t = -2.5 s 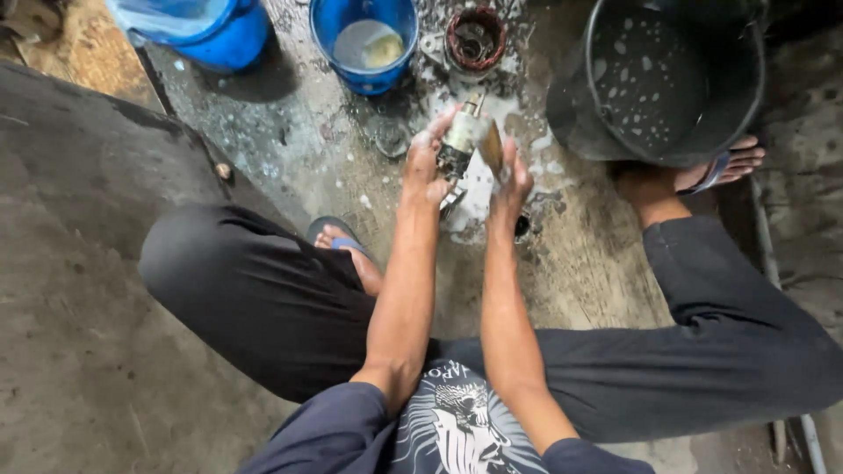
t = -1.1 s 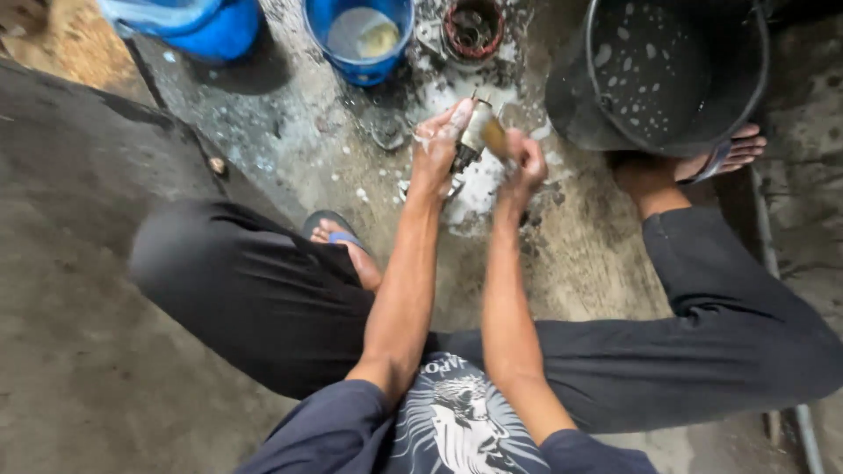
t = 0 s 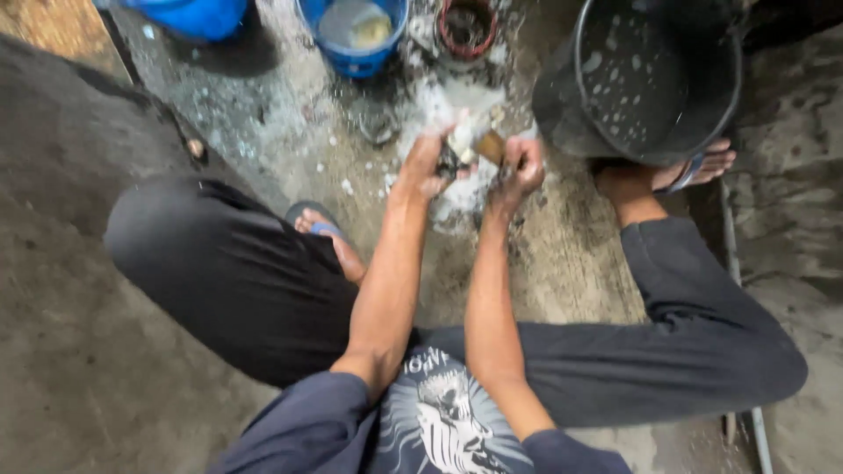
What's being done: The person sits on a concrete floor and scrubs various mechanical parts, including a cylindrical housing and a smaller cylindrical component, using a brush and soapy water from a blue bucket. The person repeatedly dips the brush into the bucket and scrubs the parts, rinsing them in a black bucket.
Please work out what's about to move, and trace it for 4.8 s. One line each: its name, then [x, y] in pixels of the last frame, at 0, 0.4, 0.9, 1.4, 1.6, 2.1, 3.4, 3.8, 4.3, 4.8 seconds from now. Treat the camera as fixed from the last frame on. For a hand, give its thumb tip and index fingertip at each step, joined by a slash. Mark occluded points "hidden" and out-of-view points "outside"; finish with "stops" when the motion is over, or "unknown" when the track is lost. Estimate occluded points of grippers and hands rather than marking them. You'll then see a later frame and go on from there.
cylindrical metal solenoid part: [461, 142] [462, 140] [456, 129] [466, 123] [459, 117] [459, 124] [473, 131] [471, 135] [476, 130] [475, 125]
wooden scrub brush: [490, 147] [497, 154] [478, 135] [464, 147] [483, 145] [491, 145] [497, 144] [502, 139] [512, 146] [509, 142]
left hand: [465, 109]/[475, 122] [460, 111]/[470, 120] [452, 103]/[462, 111] [453, 98]/[461, 118] [447, 98]/[458, 108] [452, 101]/[461, 106] [472, 107]/[478, 92] [469, 107]/[481, 107] [470, 103]/[487, 114] [476, 107]/[481, 90]
right hand: [517, 136]/[508, 154] [519, 144]/[508, 157] [503, 133]/[500, 145] [491, 139]/[489, 150] [501, 146]/[493, 166] [506, 139]/[500, 159] [520, 135]/[505, 156] [523, 136]/[511, 152] [527, 141]/[517, 163] [532, 141]/[524, 157]

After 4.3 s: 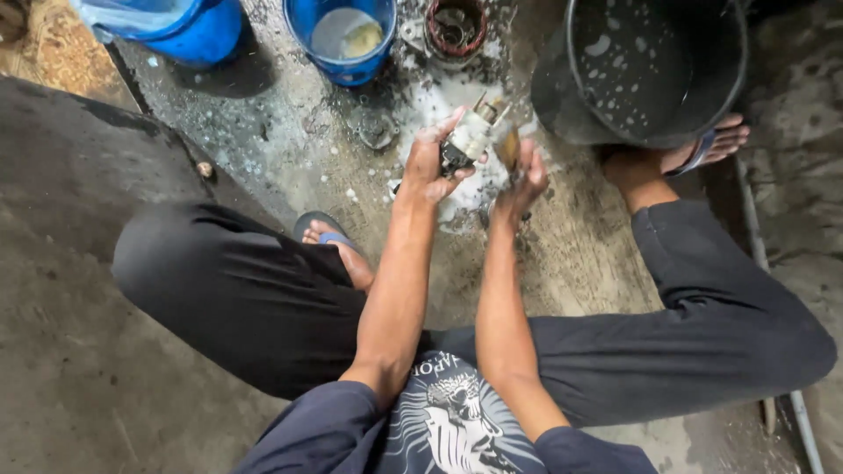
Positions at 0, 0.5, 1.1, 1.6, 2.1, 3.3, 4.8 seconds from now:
cylindrical metal solenoid part: [470, 136] [468, 131] [471, 123] [474, 130] [469, 133] [488, 126] [476, 140]
wooden scrub brush: [508, 149] [507, 144] [507, 138] [511, 145] [498, 148] [523, 140] [494, 125]
left hand: [462, 109]/[480, 119] [467, 113]/[472, 95] [465, 109]/[476, 97] [471, 106]/[484, 96] [463, 105]/[479, 93] [484, 115]/[496, 97] [486, 117]/[495, 101]
right hand: [524, 143]/[514, 166] [530, 142]/[523, 158] [524, 140]/[518, 169] [531, 141]/[518, 157] [524, 139]/[515, 162] [544, 129]/[536, 161] [533, 117]/[528, 139]

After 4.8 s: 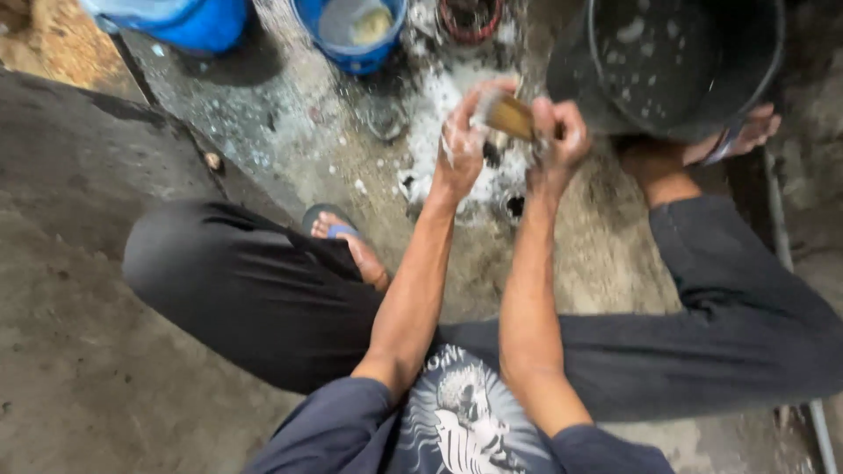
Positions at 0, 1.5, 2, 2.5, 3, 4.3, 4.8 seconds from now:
cylindrical metal solenoid part: [493, 134] [496, 120] [478, 123] [474, 114] stops
wooden scrub brush: [511, 117] [542, 125] [522, 128] [484, 142] [494, 141] [515, 129] [502, 119]
left hand: [503, 111]/[513, 94] [490, 97]/[506, 83] [463, 96]/[479, 79] [463, 94]/[476, 70] [456, 92]/[472, 69] [463, 86]/[476, 72] [462, 88]/[456, 52]
right hand: [551, 109]/[545, 132] [560, 118]/[556, 141] [541, 118]/[547, 143] [516, 122]/[534, 142] [525, 125]/[520, 153] [540, 122]/[538, 153] [535, 112]/[534, 142]

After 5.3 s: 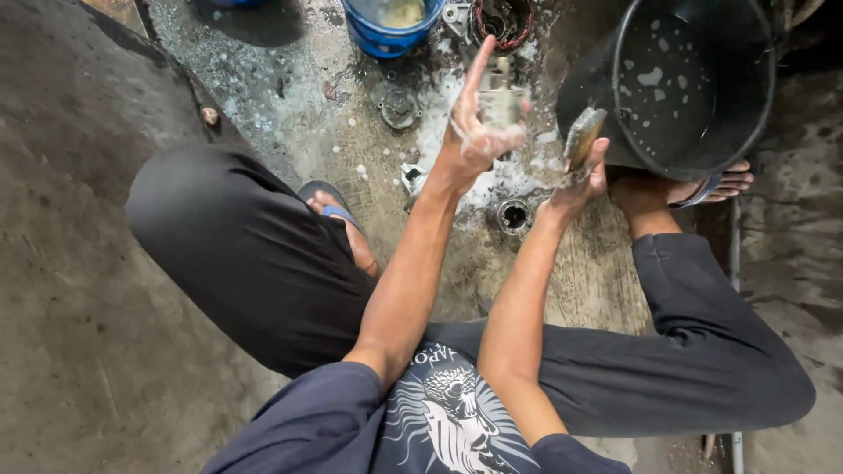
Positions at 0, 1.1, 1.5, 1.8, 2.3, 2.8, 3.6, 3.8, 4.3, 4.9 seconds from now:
cylindrical metal solenoid part: [498, 105] [534, 109] [537, 112] [539, 117] [524, 93] [522, 120] [486, 107] [421, 111] [399, 111] [391, 121]
wooden scrub brush: [581, 140] [571, 135] [569, 133] [571, 133] [567, 137] [567, 133] [543, 106] [504, 47] [395, 29] [423, 79]
small blue bucket: [393, 20] [393, 20] [393, 20] [393, 20] [393, 20] [393, 20] [393, 20] [393, 20] [393, 20] [422, 41]
left hand: [517, 126]/[485, 40] [559, 147]/[516, 31] [550, 124]/[532, 40] [519, 130]/[532, 57] [543, 122]/[521, 64] [562, 139]/[551, 103] [457, 75]/[491, 77] [370, 109]/[417, 84] [359, 92]/[397, 87] [411, 110]/[376, 125]
right hand: [604, 142]/[586, 131] [592, 138]/[574, 127] [586, 136]/[566, 127] [585, 136]/[566, 122] [585, 137]/[567, 124] [583, 136]/[563, 129] [559, 126]/[535, 139] [512, 91]/[518, 93] [417, 44]/[424, 38] [440, 91]/[450, 110]

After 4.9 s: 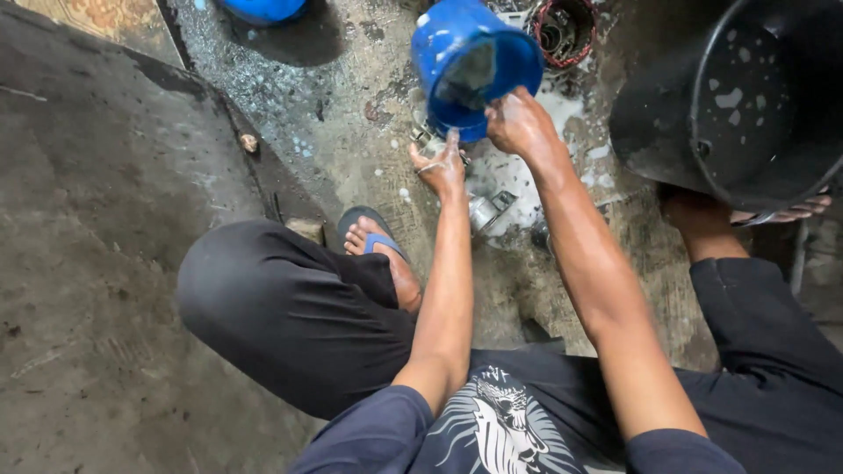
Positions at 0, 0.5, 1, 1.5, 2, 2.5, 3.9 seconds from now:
cylindrical metal solenoid part: [432, 141] [436, 127] [434, 131] [435, 132] [432, 128] [437, 135] [513, 145]
wooden scrub brush: [469, 99] [487, 104] [488, 100] [500, 102] [516, 103] [536, 106] [547, 186]
small blue bucket: [476, 68] [495, 70] [491, 72] [490, 75] [494, 74] [512, 78] [512, 78]
left hand: [455, 131]/[415, 143] [471, 138]/[423, 138] [467, 137]/[423, 138] [466, 133]/[422, 134] [463, 133]/[419, 133] [427, 131]/[441, 123] [503, 115]/[494, 101]
right hand: [487, 112]/[497, 130] [491, 120]/[490, 128] [490, 117]/[489, 122] [488, 116]/[488, 122] [484, 123]/[482, 122] [553, 136]/[522, 161] [565, 219]/[554, 243]

